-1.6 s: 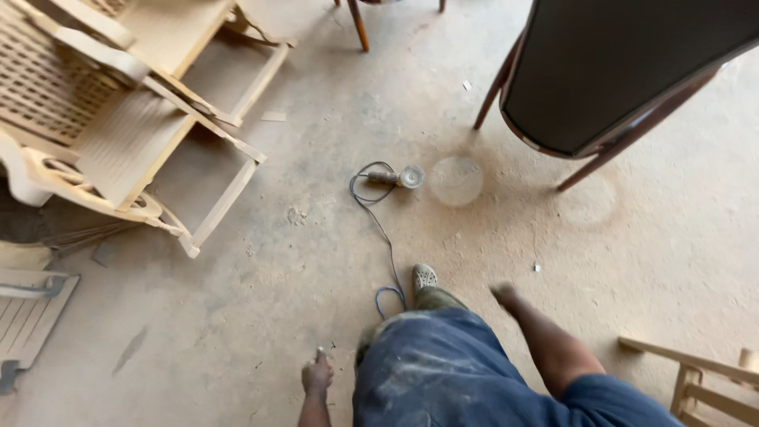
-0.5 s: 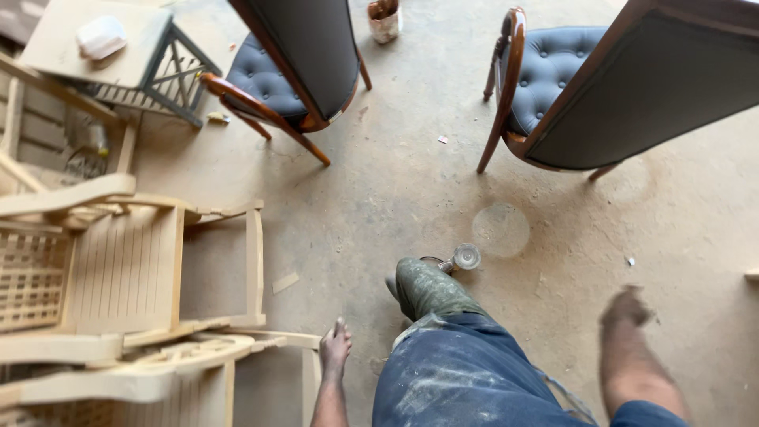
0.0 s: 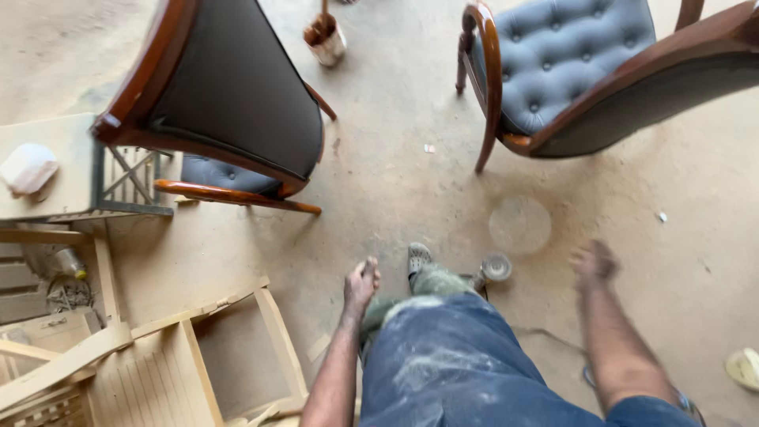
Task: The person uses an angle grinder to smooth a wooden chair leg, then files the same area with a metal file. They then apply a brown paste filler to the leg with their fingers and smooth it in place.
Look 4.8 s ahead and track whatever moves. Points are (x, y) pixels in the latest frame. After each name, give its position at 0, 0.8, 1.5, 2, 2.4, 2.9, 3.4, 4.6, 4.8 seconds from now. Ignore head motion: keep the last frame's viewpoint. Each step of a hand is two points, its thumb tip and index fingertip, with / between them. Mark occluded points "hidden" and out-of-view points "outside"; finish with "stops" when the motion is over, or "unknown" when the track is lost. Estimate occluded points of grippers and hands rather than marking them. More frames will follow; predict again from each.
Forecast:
flat metal file: (366, 270) (437, 171) (470, 172) (496, 173) (499, 173) (503, 176) (503, 178) (496, 180) (503, 178)
left hand: (378, 246)/(385, 260) (428, 179)/(424, 182) (468, 175)/(469, 183) (492, 171)/(494, 181) (496, 171)/(497, 180) (499, 175)/(499, 184) stops
right hand: (597, 220)/(587, 229) (442, 165)/(439, 166) (486, 151)/(482, 150) (511, 157)/(515, 157) (516, 162)/(520, 161) stops

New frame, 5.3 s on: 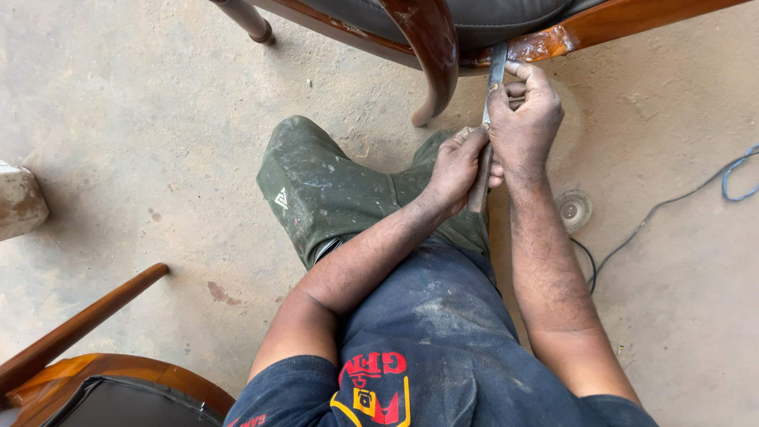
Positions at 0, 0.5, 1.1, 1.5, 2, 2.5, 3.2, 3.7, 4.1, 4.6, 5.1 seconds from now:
flat metal file: (487, 128) (484, 129) (484, 132) (483, 127) (480, 130) (468, 134) (473, 134) (478, 130) (477, 133) (480, 130) (469, 142)
left hand: (480, 126)/(494, 141) (474, 130)/(487, 141) (476, 127)/(493, 141) (473, 124)/(488, 138) (472, 128)/(489, 142) (465, 129)/(478, 148) (468, 127)/(481, 146) (470, 122)/(484, 141) (471, 128)/(488, 141) (475, 122)/(489, 142) (463, 134)/(482, 146)
right hand: (496, 86)/(506, 67) (488, 88)/(499, 55) (489, 88)/(494, 53) (492, 86)/(497, 60) (492, 91)/(502, 64) (480, 93)/(492, 72) (487, 95)/(496, 65) (490, 89)/(499, 60) (489, 90)/(496, 60) (492, 87)/(499, 59) (471, 98)/(472, 71)

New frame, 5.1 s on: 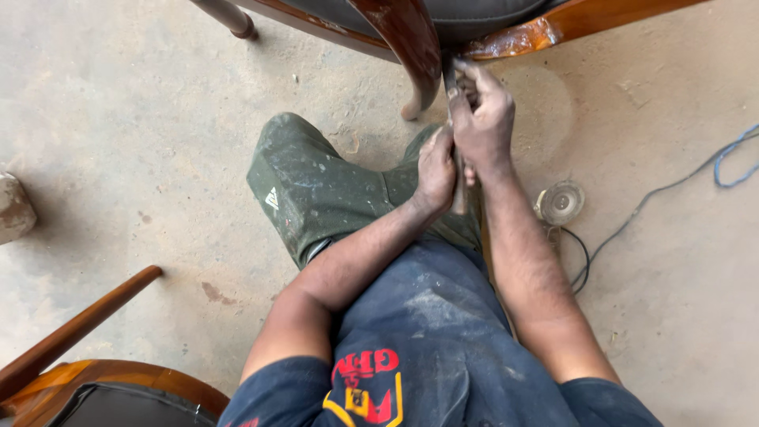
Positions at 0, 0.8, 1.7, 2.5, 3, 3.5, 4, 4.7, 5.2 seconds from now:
left hand: (449, 127)/(469, 139) (448, 123)/(462, 139) (447, 121)/(459, 138) (443, 120)/(458, 134) (450, 119)/(456, 142) (448, 116)/(466, 129) (453, 112)/(465, 132) (461, 112)/(476, 130) (458, 115)/(475, 133)
right hand: (456, 90)/(456, 63) (460, 82)/(455, 75) (459, 79)/(453, 74) (458, 78)/(455, 70) (462, 78)/(456, 71) (462, 76)/(456, 69) (463, 63)/(454, 76) (478, 62)/(469, 77) (472, 65)/(466, 85)

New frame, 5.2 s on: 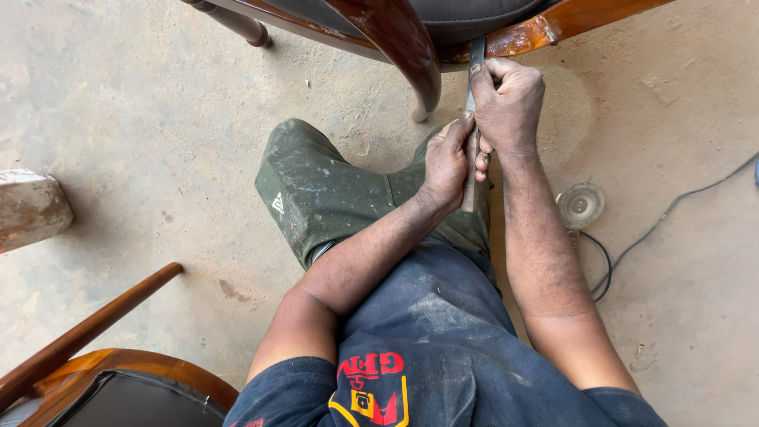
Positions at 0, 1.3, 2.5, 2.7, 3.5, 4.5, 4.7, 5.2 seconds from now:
flat metal file: (472, 126) (468, 127) (464, 125) (469, 125) (414, 162) (396, 164) (397, 166) (434, 151)
left hand: (465, 115)/(483, 133) (461, 120)/(479, 136) (460, 115)/(473, 134) (466, 113)/(479, 133) (408, 162)/(423, 182) (391, 162)/(408, 179) (393, 163)/(409, 181) (427, 149)/(442, 168)
right hand: (478, 64)/(473, 85) (471, 72)/(483, 63) (475, 65)/(482, 41) (481, 68)/(486, 44) (465, 92)/(477, 54) (463, 106)/(480, 52) (465, 110)/(479, 54) (471, 102)/(471, 98)

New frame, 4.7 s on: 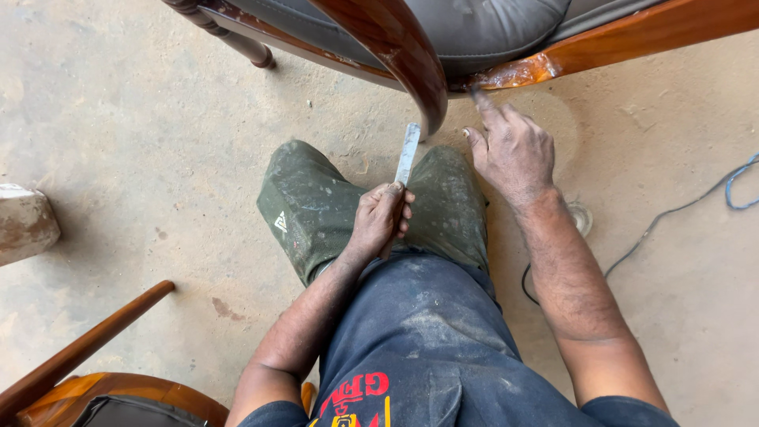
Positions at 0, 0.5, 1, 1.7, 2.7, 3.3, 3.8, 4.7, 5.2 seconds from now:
flat metal file: (400, 186) (436, 172) (459, 150) (465, 149) (454, 153) (454, 156) (461, 150) (454, 152) (429, 175)
left hand: (396, 184)/(411, 201) (429, 171)/(444, 189) (455, 139)/(470, 161) (463, 136)/(472, 162) (455, 138)/(466, 163) (453, 147)/(465, 170) (458, 137)/(471, 161) (450, 141)/(462, 166) (430, 161)/(440, 185)
right hand: (465, 135)/(480, 84) (472, 128)/(472, 124) (477, 102)/(470, 118) (479, 95)/(474, 121) (474, 100)/(465, 125) (474, 112)/(464, 131) (480, 100)/(472, 121) (474, 107)/(466, 125) (450, 132)/(447, 149)

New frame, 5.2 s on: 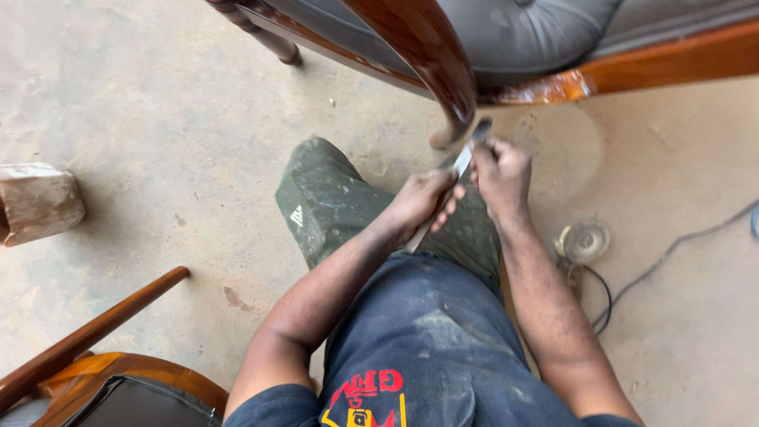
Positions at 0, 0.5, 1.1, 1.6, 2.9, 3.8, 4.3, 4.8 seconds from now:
flat metal file: (448, 184) (252, 197) (270, 221) hidden (270, 242) stops
plastic tub of brown paste with stick: (38, 203) (38, 203) (38, 203) (38, 203) outside (80, 205) (158, 199) (158, 199)
left hand: (451, 170)/(458, 195) (248, 185)/(266, 189) (271, 210)/(271, 218) (275, 206)/(263, 205) (35, 211)/(8, 214) (134, 197)/(131, 199) (171, 215)/(178, 203) (187, 217)/(190, 209)
right hand: (473, 142)/(468, 159) (366, 122)/(374, 58) (335, 99)/(329, 26) (453, 173)/(462, 153) (415, 164)/(417, 149) (240, 147)/(238, 132) (285, 148)/(285, 136) (284, 151)/(285, 138)

